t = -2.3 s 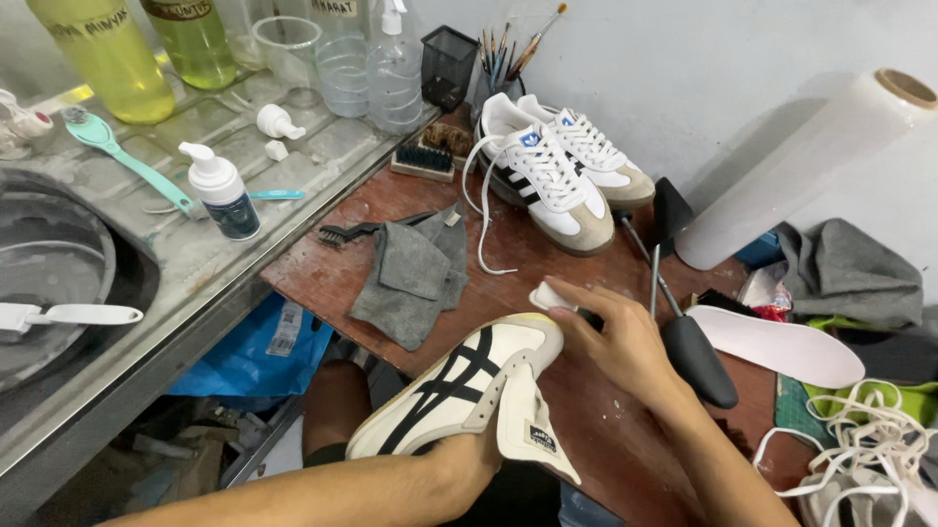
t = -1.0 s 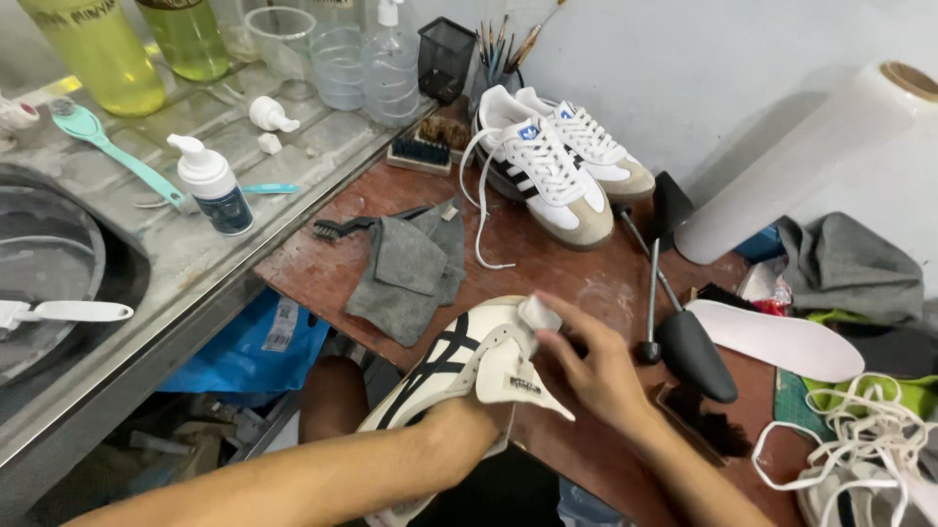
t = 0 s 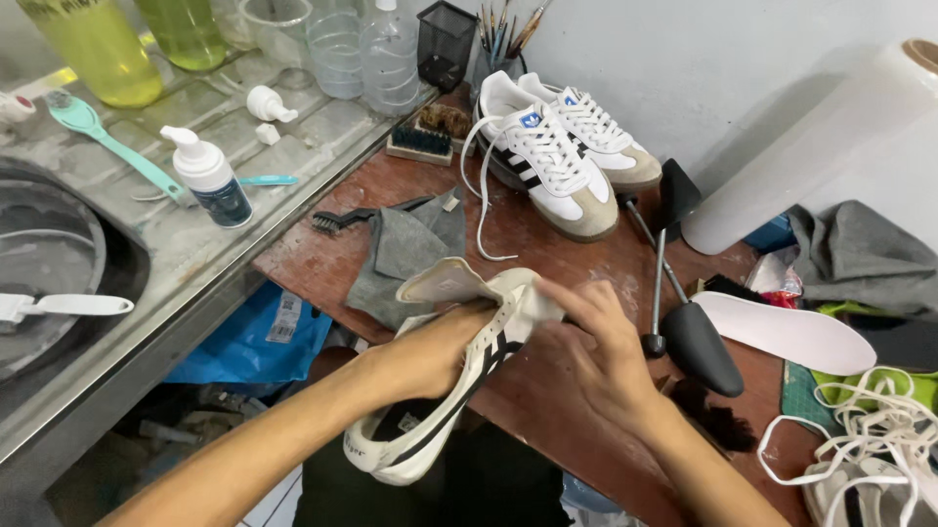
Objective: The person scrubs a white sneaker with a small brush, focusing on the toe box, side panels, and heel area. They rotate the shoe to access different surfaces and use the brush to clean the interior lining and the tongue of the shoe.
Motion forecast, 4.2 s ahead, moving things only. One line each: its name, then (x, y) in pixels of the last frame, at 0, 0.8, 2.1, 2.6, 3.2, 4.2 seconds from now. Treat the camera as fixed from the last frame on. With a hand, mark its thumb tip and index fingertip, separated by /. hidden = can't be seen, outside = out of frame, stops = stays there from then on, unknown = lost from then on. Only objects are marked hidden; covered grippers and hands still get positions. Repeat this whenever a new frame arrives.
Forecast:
white sneaker with black crossed stripes: (462, 369) (462, 382) (461, 388) (471, 383) (469, 382) (482, 347)
small white-headed brush with dark handle: (544, 309) (493, 354) (509, 334) (516, 283) (534, 301) (532, 299)
left hand: (510, 379)/(524, 343) (494, 386)/(518, 359) (498, 382)/(524, 348) (506, 377)/(528, 332) (489, 374)/(527, 330) (533, 311)/(536, 298)
right hand: (552, 335)/(543, 289) (515, 373)/(478, 355) (526, 351)/(492, 327) (520, 298)/(492, 262) (546, 331)/(515, 300) (549, 331)/(518, 298)

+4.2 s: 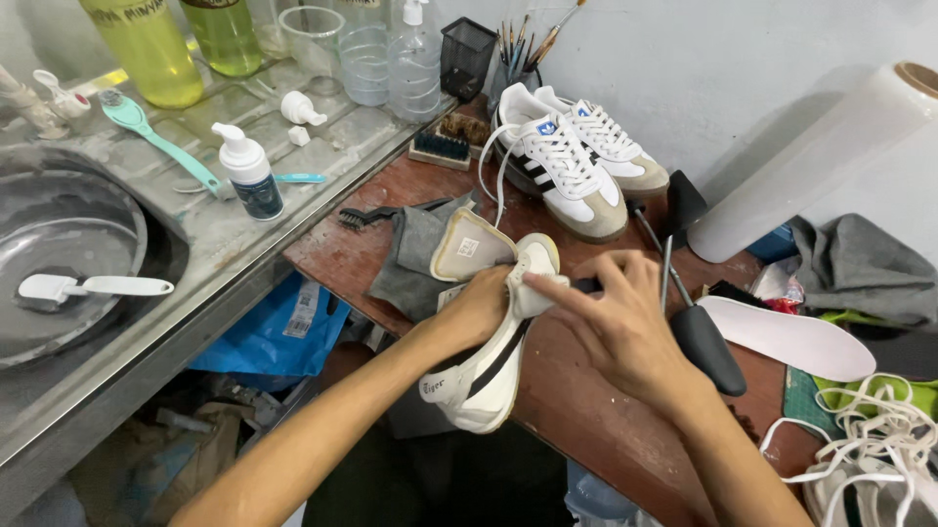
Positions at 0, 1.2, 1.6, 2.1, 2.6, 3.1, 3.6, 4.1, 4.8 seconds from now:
white sneaker with black crossed stripes: (494, 340) (505, 345) (547, 301) (545, 290) (540, 294) (552, 278) (553, 282) (565, 276) (571, 276)
small white-headed brush with dark handle: (545, 290) (571, 274) (618, 313) (590, 374) (603, 264) (634, 306) (634, 317) (690, 285) (668, 296)
left hand: (543, 306)/(547, 294) (551, 296)/(547, 300) (555, 280)/(546, 316) (553, 305)/(537, 332) (532, 286)/(531, 315) (532, 280)/(524, 319) (576, 307)/(533, 344) (589, 290)/(549, 330) (600, 273)/(601, 311)
right hand: (560, 320)/(532, 288) (583, 301)/(567, 253) (559, 372)/(606, 289) (586, 412)/(573, 343) (598, 293)/(599, 253) (640, 334)/(626, 285) (616, 344)/(620, 293) (668, 310)/(682, 256) (647, 330)/(651, 280)

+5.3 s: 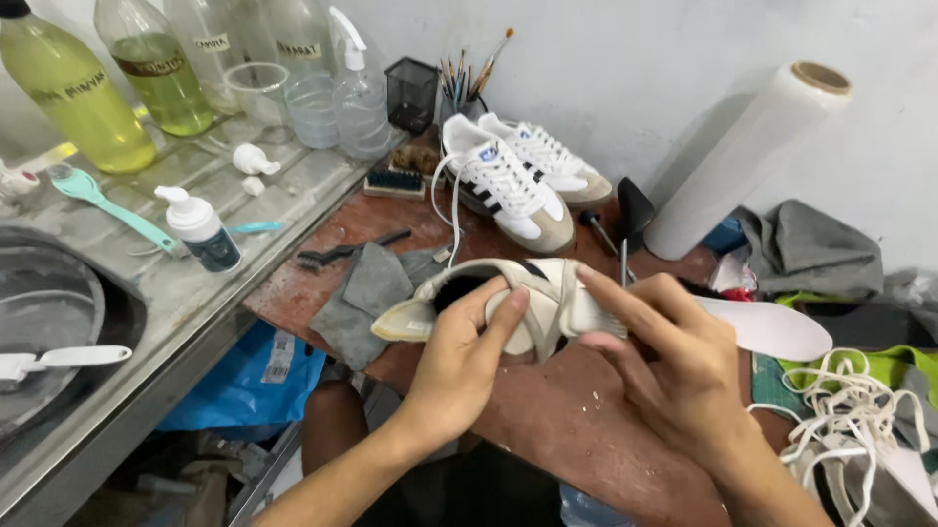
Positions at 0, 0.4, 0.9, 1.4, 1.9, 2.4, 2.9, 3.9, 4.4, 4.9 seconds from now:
white sneaker with black crossed stripes: (506, 300) (507, 300) (510, 312) (518, 360) (515, 363) (519, 372) (505, 355) (503, 357) (530, 386) (505, 359)
small white-headed brush with dark handle: (595, 310) (606, 318) (603, 346) (570, 361) (578, 365) (578, 348) (563, 420) (546, 436) (589, 319) (543, 441)
left hand: (526, 298)/(541, 329) (504, 291)/(510, 331) (506, 299)/(505, 343) (541, 347)/(543, 399) (557, 361)/(569, 400) (548, 358)/(548, 401) (554, 357)/(537, 409) (533, 353)/(541, 408) (540, 363)/(515, 416) (540, 362)/(542, 412)
right hand: (589, 345)/(591, 281) (605, 353)/(622, 291) (606, 371)/(607, 328) (587, 377)/(533, 363) (573, 426)/(546, 372) (575, 398)/(547, 354) (558, 474)/(526, 420) (542, 485)/(509, 434) (577, 356)/(561, 311) (539, 493)/(511, 440)

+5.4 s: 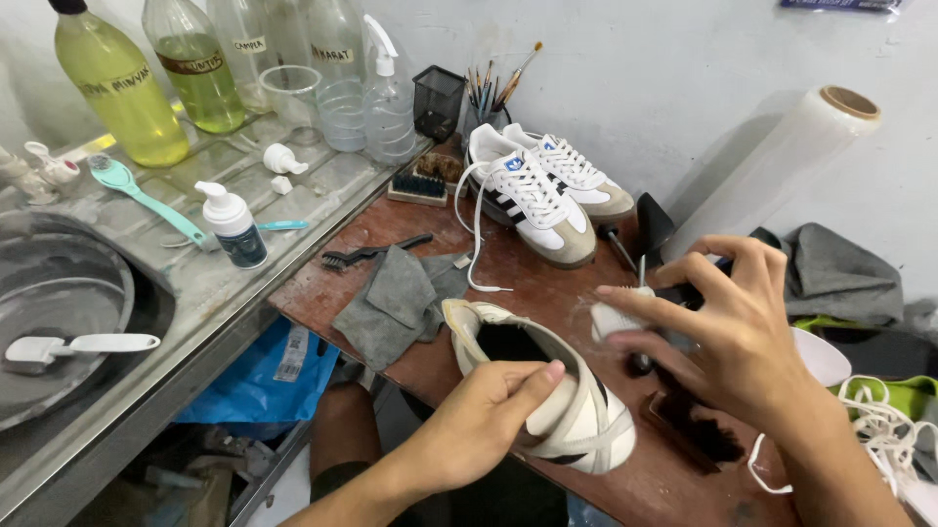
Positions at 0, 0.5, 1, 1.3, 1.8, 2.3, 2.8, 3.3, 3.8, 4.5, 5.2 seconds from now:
white sneaker with black crossed stripes: (554, 389) (532, 358) (560, 387) (559, 385) (543, 347) (577, 312) (536, 353) (528, 364) (521, 347) (527, 382) (537, 386)
small white-headed brush with dark handle: (626, 315) (577, 429) (612, 328) (623, 317) (590, 383) (683, 240) (618, 275) (570, 291) (528, 360) (539, 329) (559, 266)
left hand: (563, 375)/(540, 423) (558, 365)/(555, 414) (570, 366)/(556, 415) (565, 363)/(543, 411) (566, 345)/(591, 386) (586, 330)/(585, 311) (559, 308)/(568, 286) (529, 336)/(526, 257) (526, 352)/(527, 267) (516, 380)/(526, 287) (519, 390)/(518, 305)
right hand: (612, 343)/(606, 301) (579, 470)/(549, 416) (601, 362)/(589, 316) (613, 352)/(602, 307) (588, 428)/(572, 369) (613, 304)/(644, 227) (613, 304)/(607, 247) (567, 319)/(553, 266) (531, 398)/(503, 349) (555, 354)/(511, 316) (564, 313)/(527, 255)

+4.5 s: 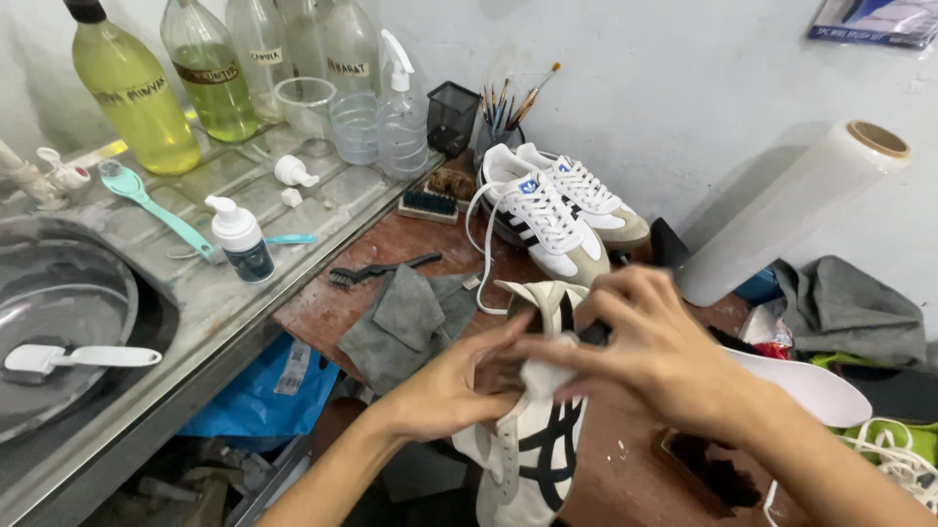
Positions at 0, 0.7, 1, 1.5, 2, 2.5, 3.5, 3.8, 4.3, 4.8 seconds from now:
white sneaker with black crossed stripes: (536, 417) (547, 421) (545, 418) (536, 429) (545, 446) (530, 434) (530, 420) (531, 419) (523, 417) (516, 388)
small white-headed brush with dark handle: (553, 366) (576, 300) (563, 317) (542, 370) (569, 300) (529, 398) (540, 330) (533, 322) (521, 375) (595, 229)
left hand: (525, 416)/(538, 316) (528, 425)/(529, 334) (525, 427)/(528, 340) (523, 439)/(534, 342) (516, 476)/(521, 369) (506, 456)/(511, 342) (512, 446)/(521, 327) (511, 445)/(508, 334) (502, 444)/(500, 320) (503, 394)/(465, 272)
right hand: (568, 392)/(525, 352) (579, 348)/(544, 289) (579, 356)/(541, 307) (549, 410)/(505, 358) (575, 346)/(543, 289) (538, 440)/(489, 392) (545, 374)/(508, 327) (544, 357)/(512, 313) (528, 415)/(484, 373) (587, 251)/(579, 211)

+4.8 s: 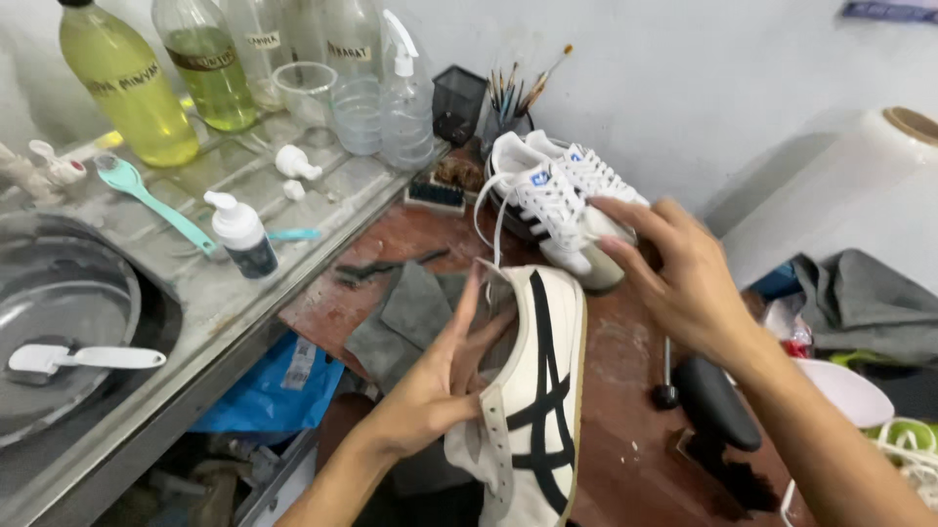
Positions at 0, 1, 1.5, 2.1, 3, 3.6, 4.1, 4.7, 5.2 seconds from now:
white sneaker with black crossed stripes: (531, 395) (458, 362) (440, 328) (440, 319) (437, 330) (433, 331) (434, 338) (451, 328) (450, 344)
small white-headed brush with dark handle: (613, 227) (558, 236) (507, 327) (476, 374) (528, 308) (548, 294) (509, 332) (489, 362) (532, 313)
left hand: (517, 402)/(475, 272) (529, 394)/(531, 326) (481, 353)/(476, 316) (474, 357)/(467, 315) (464, 360)/(450, 317) (471, 363)/(448, 318) (473, 361)/(466, 322) (484, 354)/(467, 317) (493, 366)/(483, 331)
right hand: (604, 251)/(596, 207) (570, 270)/(554, 200) (511, 356)/(505, 312) (506, 373)/(500, 331) (530, 335)/(535, 299) (547, 323)/(553, 283) (519, 354)/(507, 319) (505, 385)/(491, 346) (542, 344)/(534, 301)

